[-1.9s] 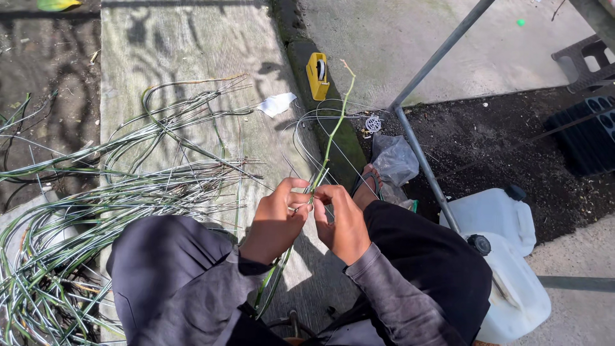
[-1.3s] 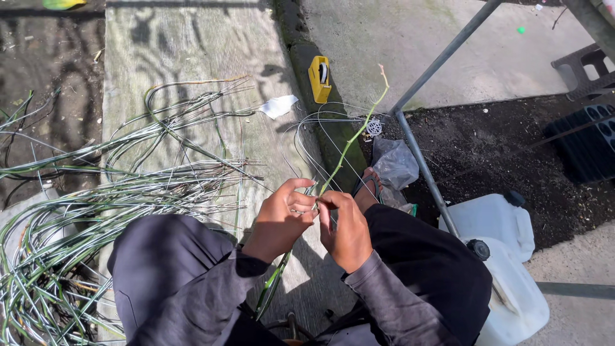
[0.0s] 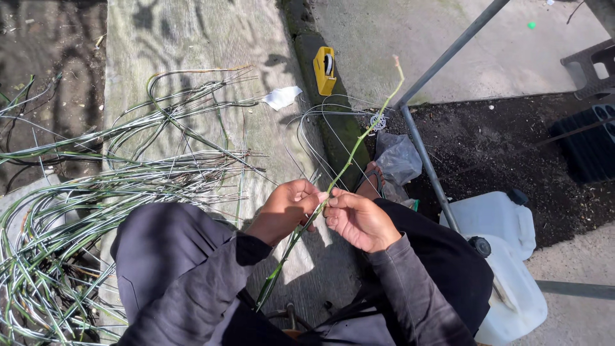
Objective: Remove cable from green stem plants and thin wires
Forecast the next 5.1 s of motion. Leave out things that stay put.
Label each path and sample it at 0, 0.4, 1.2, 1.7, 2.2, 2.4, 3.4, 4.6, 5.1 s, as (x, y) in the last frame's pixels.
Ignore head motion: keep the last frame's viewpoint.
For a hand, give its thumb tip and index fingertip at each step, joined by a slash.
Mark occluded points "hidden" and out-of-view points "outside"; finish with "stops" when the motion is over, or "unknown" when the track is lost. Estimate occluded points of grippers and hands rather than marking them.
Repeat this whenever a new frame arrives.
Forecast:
right hand: (331, 204)/(331, 192) (332, 202)/(353, 186) (333, 198)/(343, 183) (331, 196)/(325, 191) (330, 208)/(320, 193) (329, 210)/(325, 195) (326, 213)/(321, 209) (330, 207)/(317, 192) (325, 200)/(340, 182)

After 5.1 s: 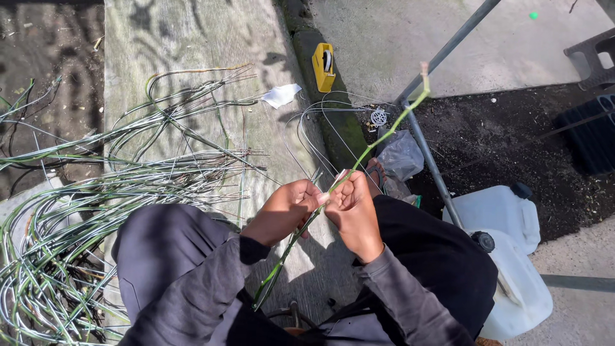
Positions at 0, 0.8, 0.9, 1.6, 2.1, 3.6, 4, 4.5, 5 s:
green plant stem tied to thin wire: (332, 189) (318, 165) (335, 161) (352, 150) (309, 115) (246, 175) (257, 189) (251, 196) (245, 184)
left hand: (321, 200)/(321, 204) (320, 157)/(314, 168) (339, 153)/(326, 160) (382, 186)/(381, 187) (346, 140)/(344, 140) (342, 163)/(344, 159) (338, 163)/(340, 160) (331, 165)/(332, 162) (315, 157)/(316, 154)
right hand: (324, 198)/(338, 179) (320, 211)/(309, 220) (329, 213)/(323, 216) (392, 223)/(390, 222) (358, 172)/(355, 172) (344, 166)/(352, 170) (344, 169)/(349, 165) (335, 167)/(333, 166) (322, 165)/(330, 158)

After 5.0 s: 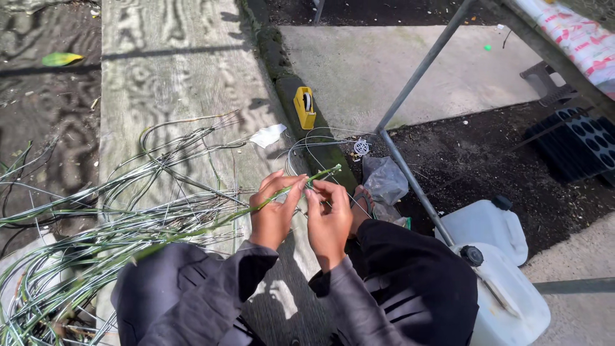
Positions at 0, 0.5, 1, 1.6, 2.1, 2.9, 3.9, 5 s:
green plant stem tied to thin wire: (240, 213) (234, 205) (231, 206) (234, 192) (232, 222) (220, 209) (220, 213) (267, 202)
left hand: (302, 183)/(303, 180) (305, 185)/(306, 184) (304, 186)/(305, 184) (300, 180)/(302, 180) (307, 188)/(307, 188) (312, 190)/(307, 189) (303, 180)/(299, 184) (327, 191)/(325, 188)
right hand: (309, 191)/(316, 184) (317, 187)/(310, 189) (305, 198)/(304, 200) (314, 195)/(311, 193) (314, 195)/(315, 191) (314, 198)/(310, 195) (313, 197)/(327, 185) (343, 181)/(345, 176)

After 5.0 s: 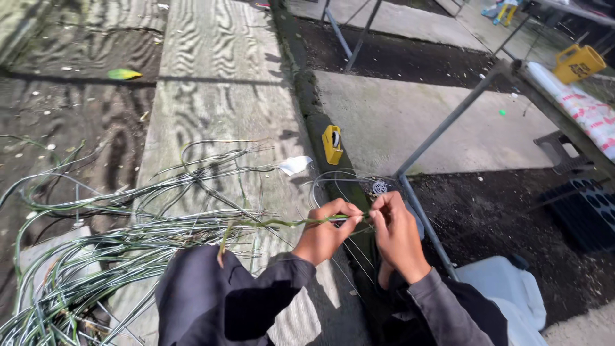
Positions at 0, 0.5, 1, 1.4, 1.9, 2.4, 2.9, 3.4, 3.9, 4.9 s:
green plant stem tied to thin wire: (303, 222) (311, 206) (291, 180) (286, 177) (279, 174) (328, 167) (315, 174) (322, 147) (323, 162) (311, 194)
left hand: (359, 219)/(357, 216) (351, 222)/(348, 222) (331, 199)/(327, 200) (326, 198)/(321, 202) (322, 199)/(319, 196) (360, 223)/(360, 203) (362, 212)/(361, 211) (364, 216)/(367, 218) (348, 226)/(347, 229) (354, 224)/(351, 224)
right hand: (374, 212)/(377, 208) (382, 235)/(369, 222) (374, 270)/(369, 265) (347, 257)/(353, 257) (343, 241)/(336, 232) (360, 229)/(357, 225) (364, 235)/(364, 226) (359, 244)/(364, 239) (341, 249)/(349, 248) (360, 239)/(362, 241)

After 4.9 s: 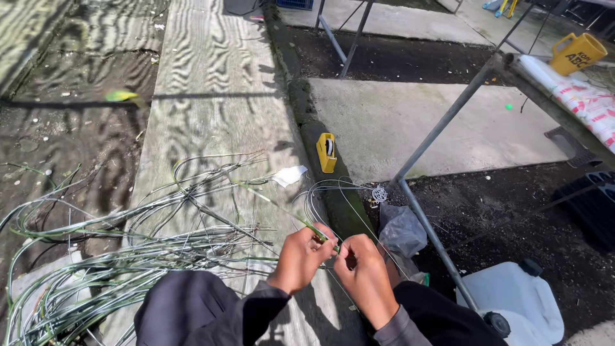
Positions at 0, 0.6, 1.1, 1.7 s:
green plant stem tied to thin wire: (288, 211) (246, 202) (278, 199) (296, 202)
left hand: (335, 241)/(332, 242) (327, 228)/(325, 231) (327, 239)/(327, 238) (331, 245)/(333, 245)
right hand: (343, 257)/(344, 260) (336, 252)/(335, 250) (339, 250)/(337, 249) (337, 258)/(335, 269)

